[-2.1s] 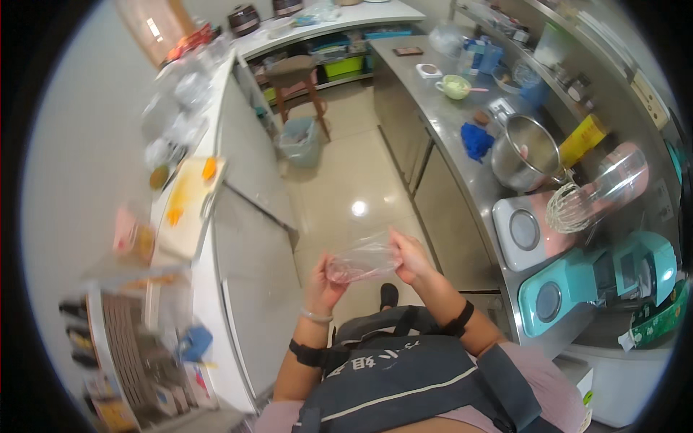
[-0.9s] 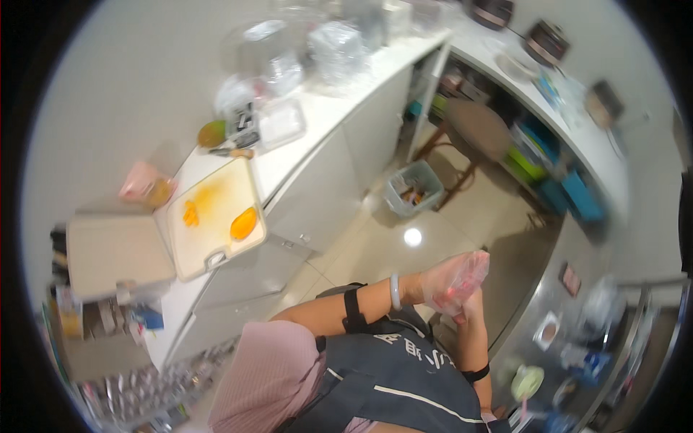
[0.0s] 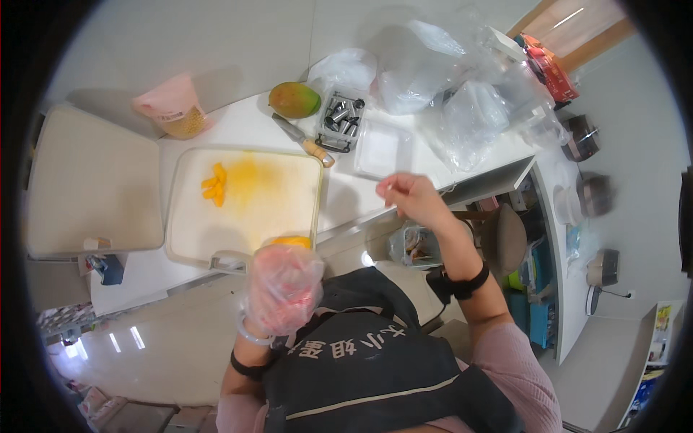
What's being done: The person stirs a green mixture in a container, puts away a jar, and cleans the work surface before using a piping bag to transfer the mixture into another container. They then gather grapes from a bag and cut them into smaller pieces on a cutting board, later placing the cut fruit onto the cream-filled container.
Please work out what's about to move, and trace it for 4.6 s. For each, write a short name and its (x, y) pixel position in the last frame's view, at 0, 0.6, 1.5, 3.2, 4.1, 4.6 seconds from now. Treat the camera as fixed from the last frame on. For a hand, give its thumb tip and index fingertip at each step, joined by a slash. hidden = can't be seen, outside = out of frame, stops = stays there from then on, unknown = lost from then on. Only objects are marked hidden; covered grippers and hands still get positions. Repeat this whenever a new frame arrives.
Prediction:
clear plastic piping bag: (286, 287) (287, 260) (288, 219) (337, 308) outside outside
metal piping nozzle: hidden (354, 111) (360, 101) (348, 274) (402, 416) outside
left hand: (312, 289)/(307, 266) (309, 248)/(286, 227) (305, 209)/(281, 196) (350, 288)/(322, 281) (389, 432)/outside (414, 420)/(412, 419)
right hand: (379, 192)/(380, 192) (359, 111)/(356, 104) (360, 90)/(353, 102) (354, 284)/(327, 289) outside outside

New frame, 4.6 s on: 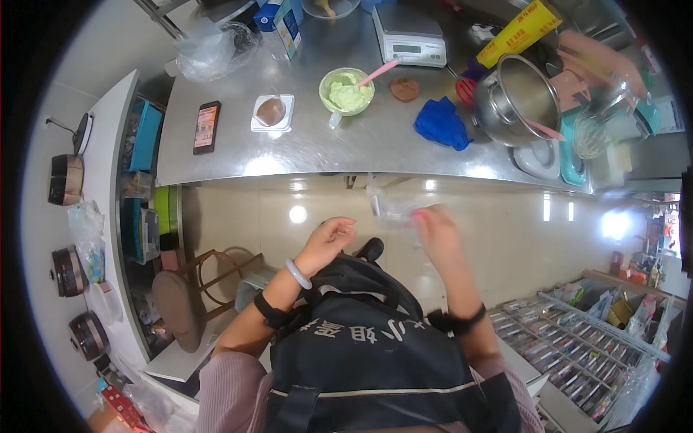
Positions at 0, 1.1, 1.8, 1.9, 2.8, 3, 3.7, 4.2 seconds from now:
clear plastic piping bag: (398, 211) (303, 227) (277, 272) (271, 284) (247, 357) (243, 360) (266, 337) (287, 322)
metal piping nozzle: (377, 205) (281, 192) (253, 237) (249, 247) (221, 343) hidden hidden hidden
red-handled scissors: (465, 88) (455, 73) (437, 112) (433, 136) (181, 349) (187, 352) (228, 327) (256, 305)
left hand: (356, 238)/(355, 219) (285, 197)/(302, 204) (256, 241)/(266, 236) (251, 251)/(261, 246) (221, 344)/(226, 337) (217, 351)/(220, 344) (248, 327)/(251, 324) (269, 313)/(273, 310)
right hand: (430, 217)/(429, 213) (461, 86)/(471, 81) (443, 100)/(446, 100) (440, 123)/(448, 117) (222, 328)/(210, 310) (226, 337)/(214, 320) (246, 326)/(250, 312) (264, 312)/(273, 291)

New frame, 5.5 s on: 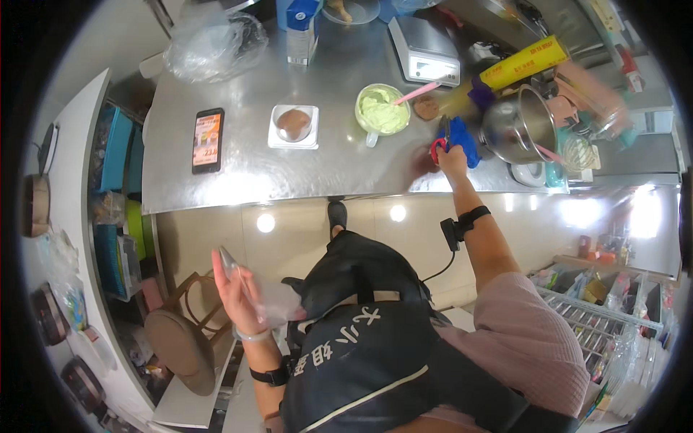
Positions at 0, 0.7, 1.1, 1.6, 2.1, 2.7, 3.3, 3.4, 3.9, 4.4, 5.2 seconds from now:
clear plastic piping bag: (269, 300) (326, 203) (353, 168) (392, 141) (369, 174) (349, 152) (348, 155) (348, 155) (356, 158) (345, 162) (367, 140)
metal piping nozzle: (227, 260) (273, 194) hidden hidden hidden hidden hidden hidden hidden hidden hidden
pink-handled spatula: (415, 93) (415, 93) (415, 93) (415, 93) (415, 93) (402, 115) (404, 110) (405, 109) (400, 114) (407, 128) (406, 133)
left hand: (238, 273)/(220, 250) (284, 192)/(287, 179) (340, 190)/(322, 153) (383, 133)/(385, 127) (395, 156)/(387, 118) (371, 149)/(362, 144) (374, 150)/(367, 143) (371, 149)/(364, 144) (376, 147)/(373, 142) (372, 159)/(363, 148) (396, 147)/(366, 110)
right hand: (436, 148)/(453, 150) (327, 184)/(325, 170) (334, 126)/(330, 131) (367, 137)/(355, 135) (343, 165)/(331, 162) (420, 117)/(425, 117) (425, 109)/(423, 112) (423, 104)/(423, 111) (424, 117)/(419, 114) (437, 130)/(428, 132) (450, 147)/(438, 128)

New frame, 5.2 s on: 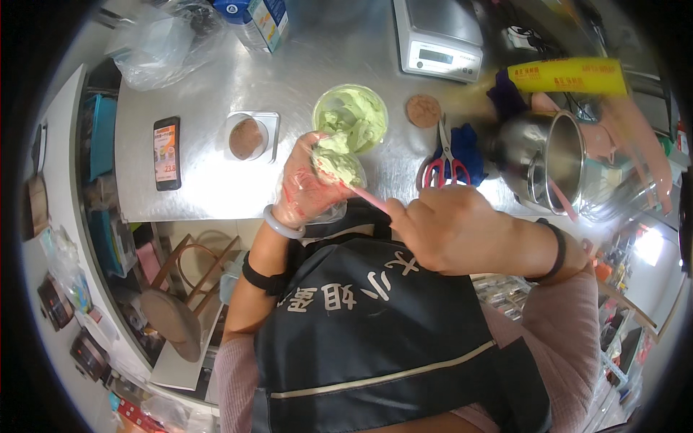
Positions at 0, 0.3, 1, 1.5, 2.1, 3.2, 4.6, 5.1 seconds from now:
clear plastic piping bag: (323, 179) (302, 161) (311, 168) (322, 156) (303, 165) (329, 200) (227, 213) (254, 170)
metal piping nozzle: hidden hidden hidden hidden hidden hidden (197, 171) (217, 157)
pink-handled spatula: (363, 193) (391, 134) (387, 146) (375, 169) (387, 140) (415, 136) stops
left hand: (360, 189)/(328, 134) (337, 167)/(308, 127) (341, 172)/(316, 138) (356, 162)/(317, 116) (333, 180)/(302, 123) (302, 210)/(301, 184) (217, 369)/(221, 326) (220, 199)/(233, 213)
right hand: (416, 228)/(405, 201) (445, 159)/(445, 147) (421, 157)/(408, 165) (416, 200)/(411, 180) (416, 150)/(415, 148) (341, 190)/(319, 172) (306, 210)/(279, 238) (309, 147)/(252, 137)

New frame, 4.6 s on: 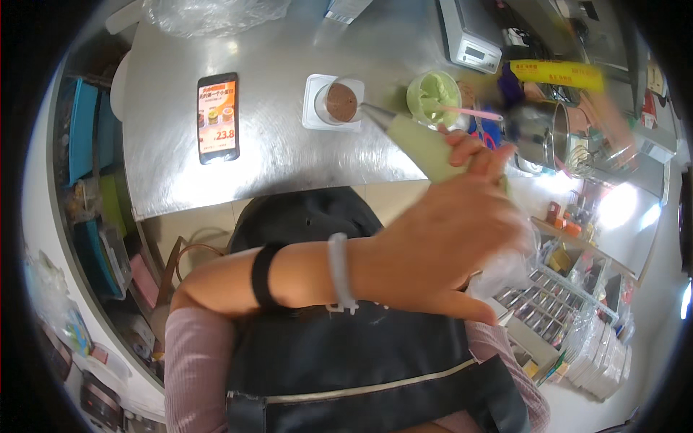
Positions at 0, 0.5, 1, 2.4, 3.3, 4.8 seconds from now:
clear plastic piping bag: (439, 157) (436, 134) (428, 112) (397, 110) (422, 93) (418, 100)
metal piping nozzle: (377, 115) (350, 110) (353, 92) hidden hidden hidden
left hand: (502, 289)/(493, 248) (388, 148)/(386, 166) (343, 141)/(312, 81) (336, 132)/(325, 91) stops
right hand: (507, 156)/(468, 180) (503, 116)/(464, 98) (477, 76)/(443, 98) (424, 76)/(380, 113) (400, 68)/(379, 110) (398, 75)/(377, 110)

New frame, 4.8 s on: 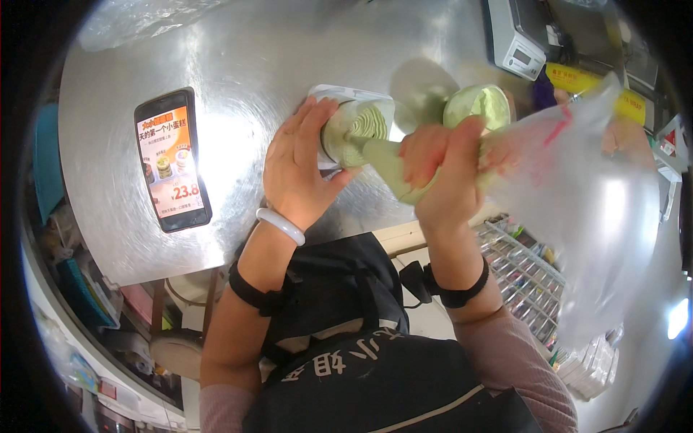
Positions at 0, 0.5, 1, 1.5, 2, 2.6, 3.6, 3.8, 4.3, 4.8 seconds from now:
clear plastic piping bag: (493, 162) (495, 150) (552, 178) (405, 102) (418, 62) (436, 100) (436, 100) (436, 100) (436, 100) hidden
metal piping nozzle: hidden hidden (464, 166) (378, 168) hidden hidden hidden hidden hidden hidden
clear cake cup on white square base: (353, 131) (354, 130) (305, 121) (274, 107) (274, 107) (274, 107) (274, 107) (274, 107) (274, 107) hidden
left hand: (349, 162)/(335, 106) (348, 162)/(335, 106) (312, 154)/(268, 95) (257, 201)/(180, 153) (236, 266)/(217, 235) (391, 250)/(398, 233) (447, 336)/(444, 337) (431, 349)/(428, 350) (372, 372)/(368, 374) (287, 398)/(283, 398)
right hand: (474, 120)/(427, 169) (454, 96)/(422, 147) (603, 153)/(586, 163) (389, 87)/(408, 83) (389, 86)/(419, 81) (437, 267)/(434, 266) (374, 381)/(369, 379) (351, 377)/(348, 373) (214, 402)/(208, 394) (136, 385)/(132, 376)

